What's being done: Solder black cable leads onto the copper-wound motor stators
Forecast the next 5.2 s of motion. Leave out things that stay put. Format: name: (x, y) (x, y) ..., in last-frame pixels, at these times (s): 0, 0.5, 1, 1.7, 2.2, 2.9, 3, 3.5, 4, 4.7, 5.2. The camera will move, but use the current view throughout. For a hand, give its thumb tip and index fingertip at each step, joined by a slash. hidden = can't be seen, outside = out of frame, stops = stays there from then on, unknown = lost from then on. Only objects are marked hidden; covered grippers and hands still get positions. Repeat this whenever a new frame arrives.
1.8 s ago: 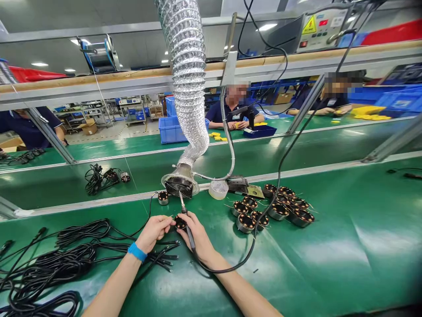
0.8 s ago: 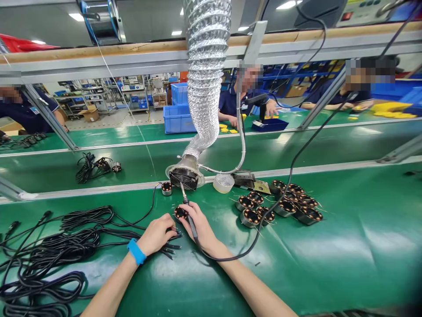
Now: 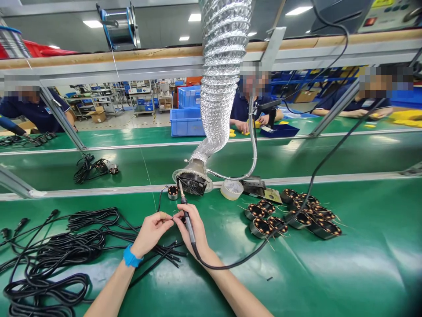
soldering iron: (189, 225) (191, 226) (182, 233) (188, 226) (196, 225) (208, 227) (208, 227) (209, 228) (209, 228) (196, 225) (184, 224)
left hand: (174, 220)/(173, 222) (174, 218)/(173, 218) (178, 227)/(179, 227) (175, 220)/(173, 225) (171, 211)/(168, 217) (173, 210)/(170, 216) (172, 210)/(170, 216) (172, 210)/(170, 215) (172, 210)/(170, 215) (172, 210)/(170, 216) (174, 215)/(172, 221)
right hand: (178, 217)/(177, 207) (179, 218)/(181, 208) (174, 226)/(170, 216) (179, 218)/(175, 210) (187, 212)/(183, 203) (192, 217)/(186, 219) (192, 217)/(186, 219) (195, 218)/(188, 219) (196, 218)/(188, 220) (185, 213)/(178, 208) (179, 214)/(170, 205)

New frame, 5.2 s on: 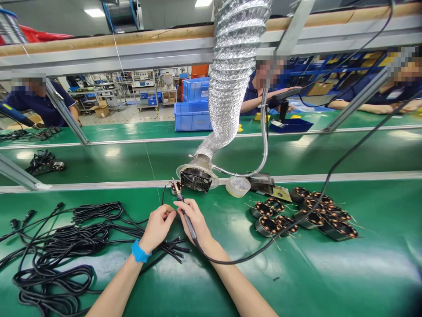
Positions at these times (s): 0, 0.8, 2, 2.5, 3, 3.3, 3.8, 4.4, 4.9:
soldering iron: (188, 221) (218, 231) (217, 230) (192, 222) (191, 224) (188, 227) (190, 226) (200, 226) (219, 238)
right hand: (182, 211)/(173, 202) (203, 217)/(194, 221) (203, 218)/(193, 221) (183, 213)/(178, 201) (186, 216)/(177, 206) (185, 219)/(174, 210) (186, 219)/(179, 210) (191, 214)/(188, 205) (204, 223)/(196, 229)

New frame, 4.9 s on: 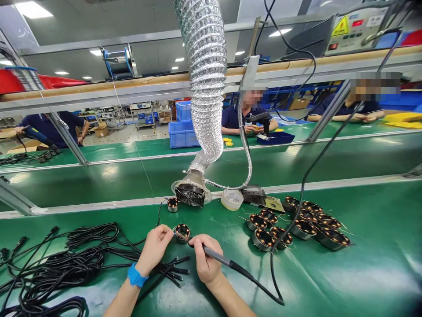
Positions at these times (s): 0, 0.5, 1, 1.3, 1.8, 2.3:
soldering iron: (212, 254) (219, 250) (221, 250) (220, 249) (217, 250) (188, 242)
right hand: (198, 239)/(190, 246) (202, 234)/(192, 241) (203, 234)/(193, 241) (202, 235)/(193, 241) (202, 234)/(192, 238) (181, 236)/(175, 221)

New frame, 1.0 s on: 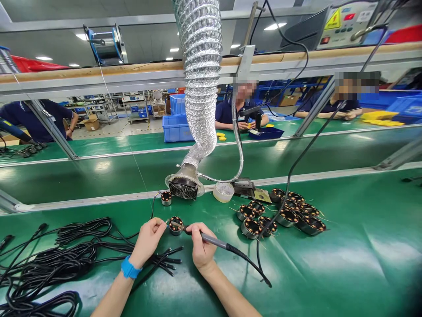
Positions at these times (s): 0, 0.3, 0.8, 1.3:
soldering iron: (212, 240) (211, 239) (209, 240) (181, 233)
right hand: (195, 226)/(186, 233) (194, 226)/(186, 232) (194, 226)/(185, 230) (174, 228)/(168, 214)

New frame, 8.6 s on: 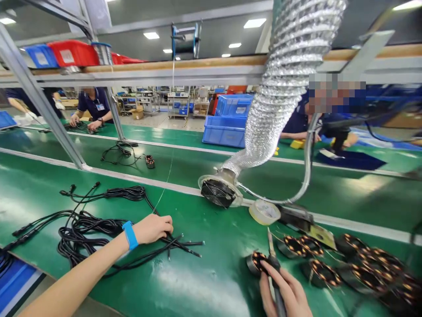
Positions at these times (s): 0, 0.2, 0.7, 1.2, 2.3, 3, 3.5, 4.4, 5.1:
soldering iron: (276, 280) (283, 292) (282, 291) (227, 249) (209, 229) (209, 229) (211, 230) (213, 230) (209, 228)
copper-wound motor stator: (257, 263) (261, 265) (266, 267) (220, 240) (199, 217) (199, 221) (201, 220) (201, 222) (197, 221)
left hand: (167, 235)/(170, 236) (166, 235)/(165, 236) (181, 221)/(181, 221) (178, 238)/(180, 244) (189, 213)/(186, 218) (192, 220)/(186, 227) (192, 230)/(188, 231) (181, 218)/(180, 228) (183, 212)/(184, 214)
right hand: (264, 276)/(263, 264) (264, 273)/(267, 259) (262, 268)/(269, 255) (215, 243)/(215, 226) (200, 222)/(196, 208) (197, 226)/(198, 211) (198, 226)/(201, 211) (199, 225)/(202, 212) (196, 225)/(199, 210)

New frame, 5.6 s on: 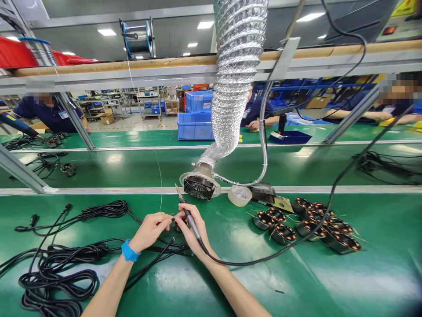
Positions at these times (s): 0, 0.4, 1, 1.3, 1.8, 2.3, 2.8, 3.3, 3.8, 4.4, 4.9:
soldering iron: (192, 223) (191, 224) (173, 233) (184, 225) (189, 222) (206, 225) (209, 222) (208, 222) (189, 221) (183, 225) (185, 223)
left hand: (172, 218)/(171, 232) (173, 221)/(171, 225) (170, 225)/(171, 225) (171, 224)/(168, 226) (170, 215)/(166, 219) (170, 214)/(166, 218) (170, 214)/(166, 218) (170, 213)/(166, 218) (172, 212)/(167, 218) (171, 215)/(166, 221) (171, 217)/(165, 223)
right hand: (178, 217)/(178, 207) (176, 219)/(177, 209) (167, 224)/(158, 215) (175, 219)/(173, 209) (180, 213)/(178, 205) (190, 214)/(183, 220) (194, 212)/(186, 218) (195, 212)/(186, 218) (180, 211)/(176, 205) (175, 217)/(169, 209) (176, 216)/(172, 207)

